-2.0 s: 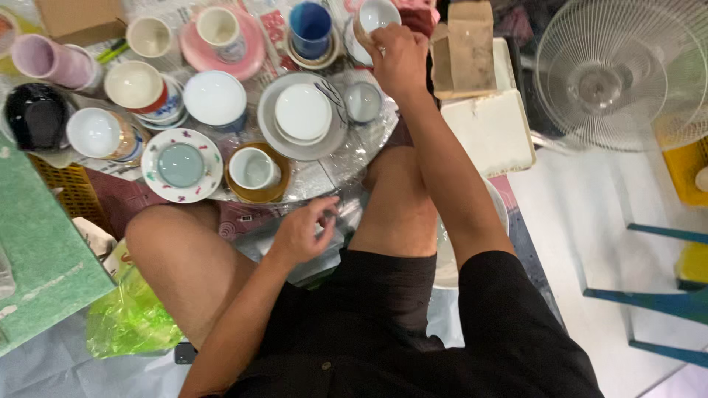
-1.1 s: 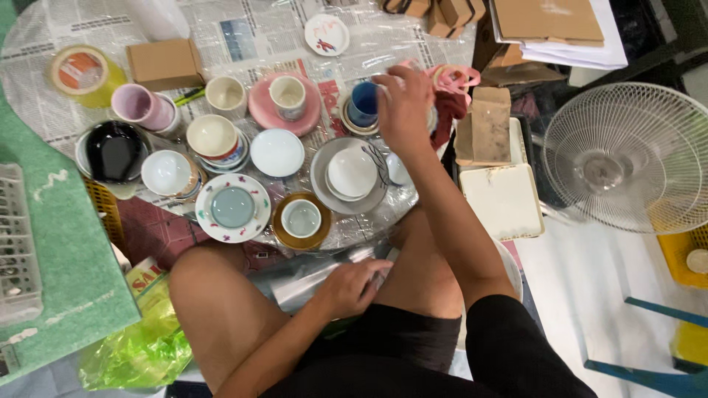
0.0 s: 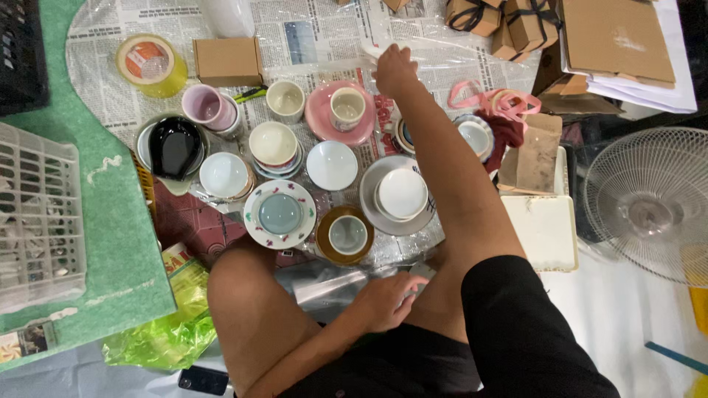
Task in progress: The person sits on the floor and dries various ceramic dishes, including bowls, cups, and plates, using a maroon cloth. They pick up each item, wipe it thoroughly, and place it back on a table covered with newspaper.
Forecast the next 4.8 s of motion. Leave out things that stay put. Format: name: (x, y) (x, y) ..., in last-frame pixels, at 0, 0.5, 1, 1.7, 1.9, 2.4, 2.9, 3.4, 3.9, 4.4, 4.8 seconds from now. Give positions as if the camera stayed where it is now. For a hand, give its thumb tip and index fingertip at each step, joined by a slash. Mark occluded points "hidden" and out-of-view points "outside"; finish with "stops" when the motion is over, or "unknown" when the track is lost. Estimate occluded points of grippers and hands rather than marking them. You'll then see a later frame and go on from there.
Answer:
small white plate with red and blue design: (379, 53) (402, 162) (514, 354) (474, 286) (454, 283) (456, 280) (452, 277) (452, 276) (449, 270) (456, 267) (458, 268)
left hand: (412, 300)/(425, 282) (398, 273)/(417, 250) (472, 317)/(468, 298) (477, 391)/(489, 378) (475, 388)/(486, 376) (470, 384)/(482, 374) (465, 382)/(481, 375) (464, 380)/(479, 373) stops
right hand: (374, 77)/(387, 61) (424, 181)/(416, 166) (511, 333)/(507, 310) (453, 275)/(457, 270) (451, 269)/(443, 270) (449, 272)/(442, 268) (448, 267)/(443, 267) (446, 263)/(442, 261) (447, 261)/(440, 262) (452, 262)/(452, 266) (443, 269)/(454, 259)

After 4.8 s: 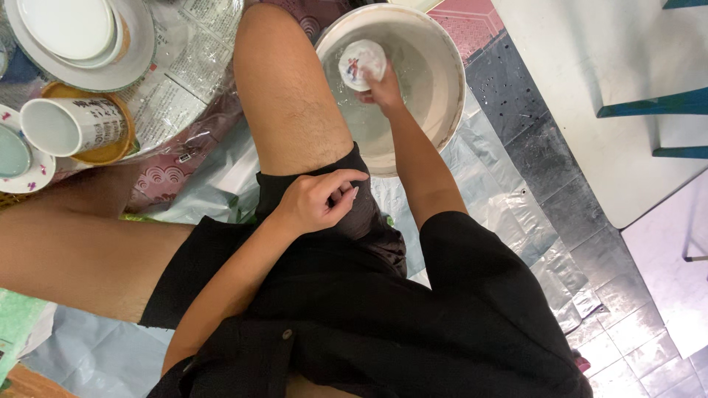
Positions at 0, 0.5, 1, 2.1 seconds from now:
small white plate with red and blue design: (362, 64) (358, 85) (359, 73) (382, 88)
right hand: (365, 75)/(377, 53) (366, 76)/(372, 60) (368, 66)/(374, 70) (392, 78)/(394, 71)

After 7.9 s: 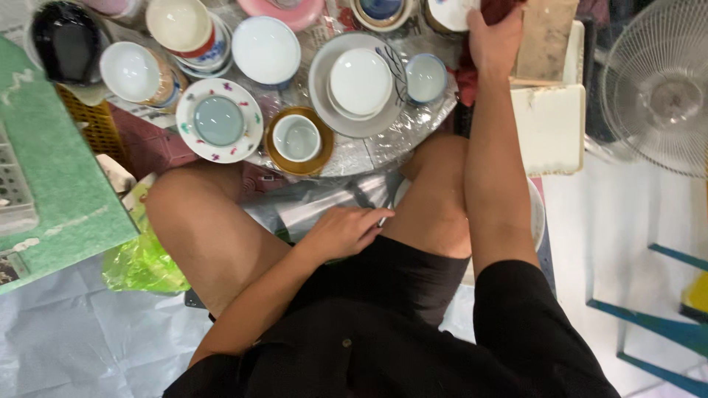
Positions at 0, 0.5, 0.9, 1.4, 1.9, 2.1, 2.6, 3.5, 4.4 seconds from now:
small white plate with red and blue design: (454, 10) (486, 86) (511, 145) (541, 215) (514, 177) (404, 177) (203, 220) (273, 209) (234, 210)
maroon cloth: (487, 28) (505, 102) (519, 158) (536, 224) (545, 185) (440, 167) (335, 204) (281, 243) (263, 243)
left hand: (377, 231)/(390, 213) (375, 230)/(386, 214) (383, 229)/(396, 215) (378, 218)/(390, 198) (395, 215)/(404, 197) (378, 249)/(369, 163) (134, 256)/(222, 164) (206, 235)/(309, 175) (163, 245)/(263, 181)

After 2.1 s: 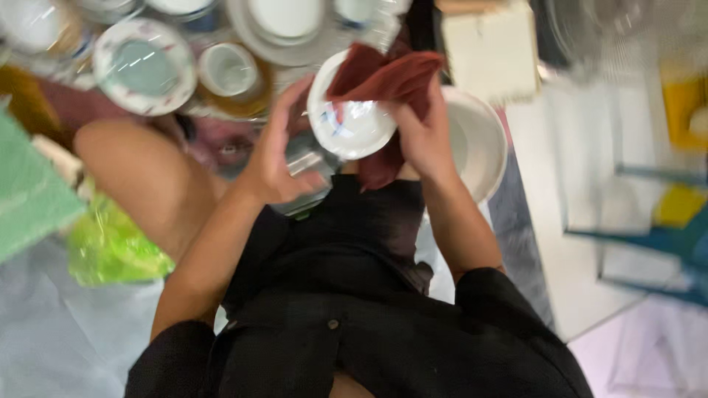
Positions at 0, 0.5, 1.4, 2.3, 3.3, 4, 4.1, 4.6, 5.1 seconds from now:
small white plate with red and blue design: (352, 108) (120, 155) (198, 136) (152, 137) (184, 143) (214, 149) (218, 150) (243, 155) hidden
maroon cloth: (387, 94) (279, 141) (209, 170) (202, 187) (239, 195) (208, 152) (224, 146) (271, 184) (215, 125)
left hand: (323, 177)/(304, 82) (41, 199)/(135, 90) (121, 166)/(238, 98) (68, 180)/(185, 107) (107, 157)/(238, 120) (163, 130)/(230, 103) (167, 130)/(229, 105) (89, 169)/(118, 109) (152, 104)/(147, 97)
right hand: (391, 104)/(402, 66) (296, 104)/(284, 82) (227, 232)/(204, 169) (211, 216)/(179, 170) (253, 228)/(223, 187) (223, 208)/(191, 145) (259, 188)/(209, 146) (283, 210)/(264, 195) (261, 174)/(243, 173)

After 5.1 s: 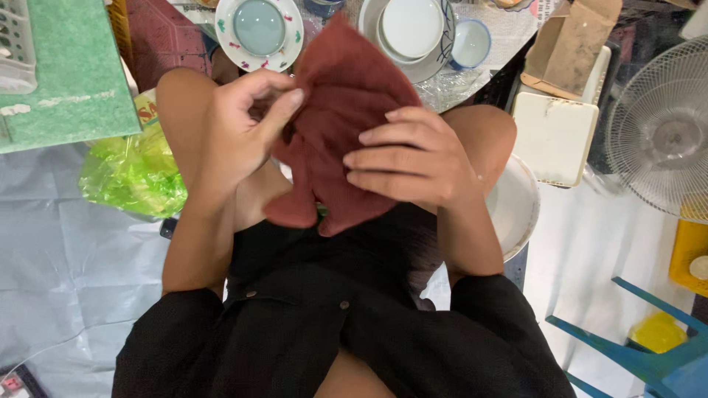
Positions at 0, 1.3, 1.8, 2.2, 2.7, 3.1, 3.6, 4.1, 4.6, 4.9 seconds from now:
small white plate with red and blue design: hidden hidden hidden hidden hidden hidden hidden (369, 113) (363, 97) (360, 88)
maroon cloth: (343, 127) (353, 133) (343, 108) (369, 118) (341, 99) (363, 110) (333, 92) (356, 91) (376, 123) (370, 138)
left hand: (292, 93)/(289, 86) (304, 104)/(341, 115) (312, 100)/(328, 79) (353, 140)/(343, 111) (303, 101)/(311, 73) (360, 138)/(338, 102) (328, 110)/(305, 65) (333, 115)/(336, 104) (329, 112)/(340, 98) (314, 111)/(326, 102)
right hand: (373, 180)/(359, 175) (380, 110)/(375, 105) (381, 129)/(370, 87) (377, 110)/(384, 91) (374, 126)/(368, 95) (373, 106)/(377, 90) (350, 127)/(358, 82) (406, 94)/(386, 97) (414, 99)/(399, 85) (400, 119)/(394, 97)

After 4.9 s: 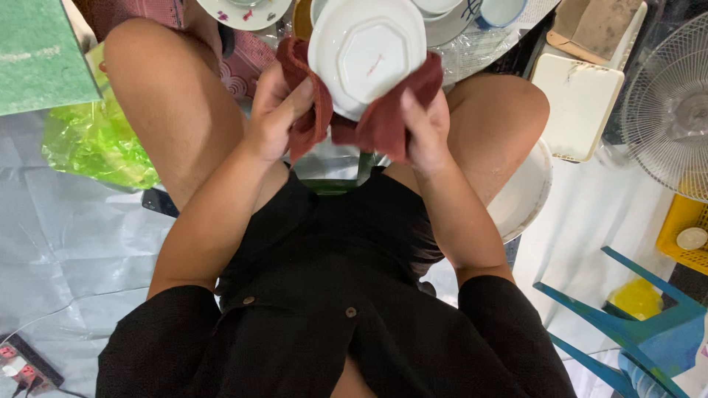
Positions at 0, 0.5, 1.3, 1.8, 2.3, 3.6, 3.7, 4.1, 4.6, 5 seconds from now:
small white plate with red and blue design: (367, 53) (326, 122) (293, 101) (276, 90) (295, 55) (282, 73) (297, 90) (305, 71) (294, 92) (370, 88)
maroon cloth: (376, 116) (409, 116) (368, 108) (329, 94) (302, 99) (332, 67) (341, 73) (296, 120) (340, 113) (416, 115)
left hand: (311, 81)/(325, 70) (314, 174)/(324, 31) (308, 154)/(323, 77) (205, 92)/(311, 46) (254, 85)/(317, 44) (224, 66)/(314, 28) (256, 68)/(327, 36) (273, 58)/(353, 45) (233, 61)/(348, 56) (317, 87)/(325, 76)
right hand: (412, 94)/(405, 64) (352, 137)/(390, 79) (322, 173)/(326, 143) (321, 156)/(325, 126) (285, 197)/(287, 139) (295, 170)/(313, 88) (293, 173)/(315, 80) (311, 182)/(285, 152) (340, 139)/(327, 118) (368, 133)/(368, 89)

